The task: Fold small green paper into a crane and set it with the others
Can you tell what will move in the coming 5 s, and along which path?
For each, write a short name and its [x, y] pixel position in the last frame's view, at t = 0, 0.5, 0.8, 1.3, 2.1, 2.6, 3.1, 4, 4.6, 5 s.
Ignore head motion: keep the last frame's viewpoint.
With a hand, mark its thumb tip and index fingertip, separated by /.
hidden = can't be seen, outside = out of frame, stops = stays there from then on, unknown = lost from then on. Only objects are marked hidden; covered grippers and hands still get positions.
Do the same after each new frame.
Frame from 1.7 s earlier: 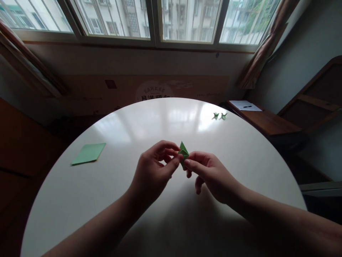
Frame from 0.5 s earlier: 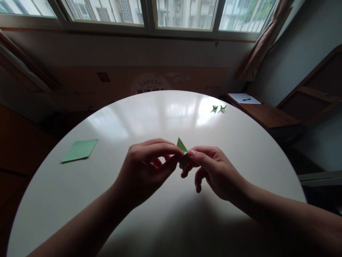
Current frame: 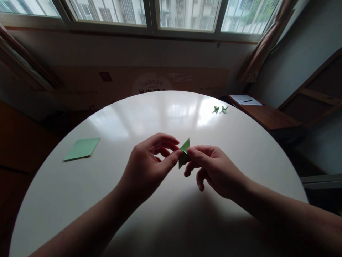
partly folded green origami paper: [184, 153] [183, 150] [185, 150] [184, 153] [182, 150] [182, 151] [182, 151] [185, 150] [182, 149] [180, 147]
left hand: [182, 154]/[179, 147] [187, 160]/[183, 159] [184, 154]/[187, 155] [180, 152]/[187, 157] [180, 148]/[182, 153] [185, 157]/[181, 161] [183, 155]/[181, 161] [179, 148]/[180, 157] [183, 151]/[181, 158] [183, 151]/[181, 155]
right hand: [187, 151]/[178, 157] [185, 152]/[179, 163] [184, 153]/[176, 157] [182, 159]/[178, 158] [183, 156]/[180, 160] [184, 156]/[179, 155] [186, 151]/[179, 155] [186, 152]/[187, 157] [185, 154]/[181, 157] [183, 155]/[179, 161]

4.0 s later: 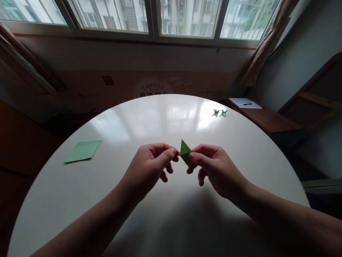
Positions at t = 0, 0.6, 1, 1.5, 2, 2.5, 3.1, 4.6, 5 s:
partly folded green origami paper: [185, 153] [182, 152] [181, 150] [182, 154] [183, 159] [182, 159] [185, 148] [183, 158] [183, 156]
left hand: [179, 150]/[180, 160] [183, 154]/[181, 161] [184, 154]/[182, 158] [184, 153]/[180, 159] [184, 158]/[183, 161] [183, 158]/[183, 162] [179, 144]/[181, 154] [184, 160]/[182, 165] [186, 160]/[184, 163]
right hand: [186, 155]/[187, 160] [185, 157]/[182, 160] [183, 158]/[179, 164] [183, 159]/[181, 164] [182, 161]/[182, 168] [182, 161]/[179, 169] [187, 152]/[183, 157] [183, 163]/[184, 164] [183, 159]/[182, 161]

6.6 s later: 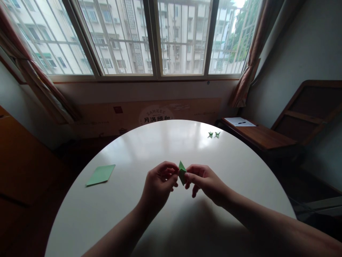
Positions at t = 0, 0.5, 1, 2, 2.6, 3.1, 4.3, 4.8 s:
left hand: [179, 175]/[178, 173] [179, 175]/[184, 169] [183, 175]/[184, 176] [179, 177]/[184, 176] [179, 176]/[183, 175] [182, 176]/[185, 171] [185, 178]/[186, 170] [185, 177]/[183, 170]
right hand: [183, 176]/[182, 179] [184, 174]/[183, 179] [185, 172]/[183, 177] [181, 172]/[179, 176] [181, 173]/[175, 176] [182, 173]/[177, 171] [185, 176]/[185, 168] [187, 178]/[183, 174]

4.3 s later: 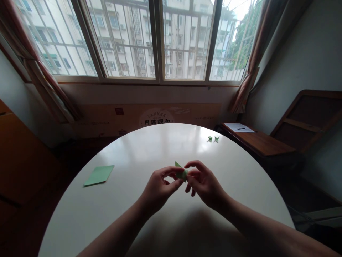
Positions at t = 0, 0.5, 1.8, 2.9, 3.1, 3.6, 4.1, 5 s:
right hand: [185, 178]/[185, 171] [187, 181]/[183, 177] [186, 175]/[184, 175] [186, 174]/[184, 175] [185, 175]/[183, 174] [183, 178]/[184, 176] [182, 178]/[183, 176] [180, 184]/[183, 174]

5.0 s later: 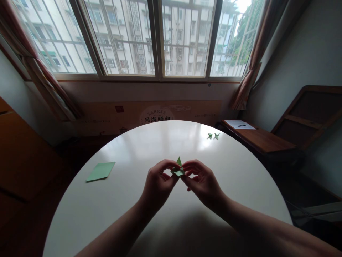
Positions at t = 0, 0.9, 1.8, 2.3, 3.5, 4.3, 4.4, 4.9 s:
partly folded green origami paper: [178, 170] [179, 169] [181, 168] [183, 166] [186, 170] stops
left hand: [179, 172]/[181, 170] [179, 167]/[181, 162] [181, 169]/[176, 172] [182, 173]/[181, 173] [184, 171]/[183, 171] [185, 174]/[183, 175] [185, 174]/[182, 173] [184, 173]/[179, 170]
right hand: [179, 179]/[181, 169] [184, 171]/[181, 170] [184, 171]/[182, 170] [184, 172]/[183, 168] [185, 169]/[185, 170] [184, 171]/[187, 170] [183, 172]/[189, 171] [189, 164]/[183, 169]

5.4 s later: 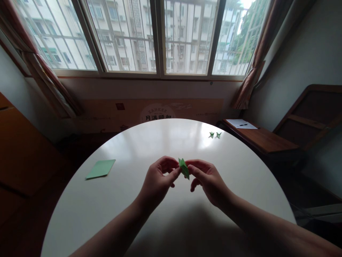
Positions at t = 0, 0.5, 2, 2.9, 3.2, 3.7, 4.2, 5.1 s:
left hand: [185, 171]/[180, 167] [181, 173]/[180, 166] [183, 168]/[184, 167] [186, 168]/[183, 165] [185, 164]/[184, 166] [184, 170]/[185, 164] [178, 172]/[182, 172] [184, 170]/[182, 162]
right hand: [187, 168]/[183, 166] [186, 170]/[180, 168] [185, 170]/[185, 169] [186, 171]/[188, 167] [182, 173]/[183, 166] [179, 176]/[181, 164] [179, 182]/[180, 164] [180, 181]/[182, 165]

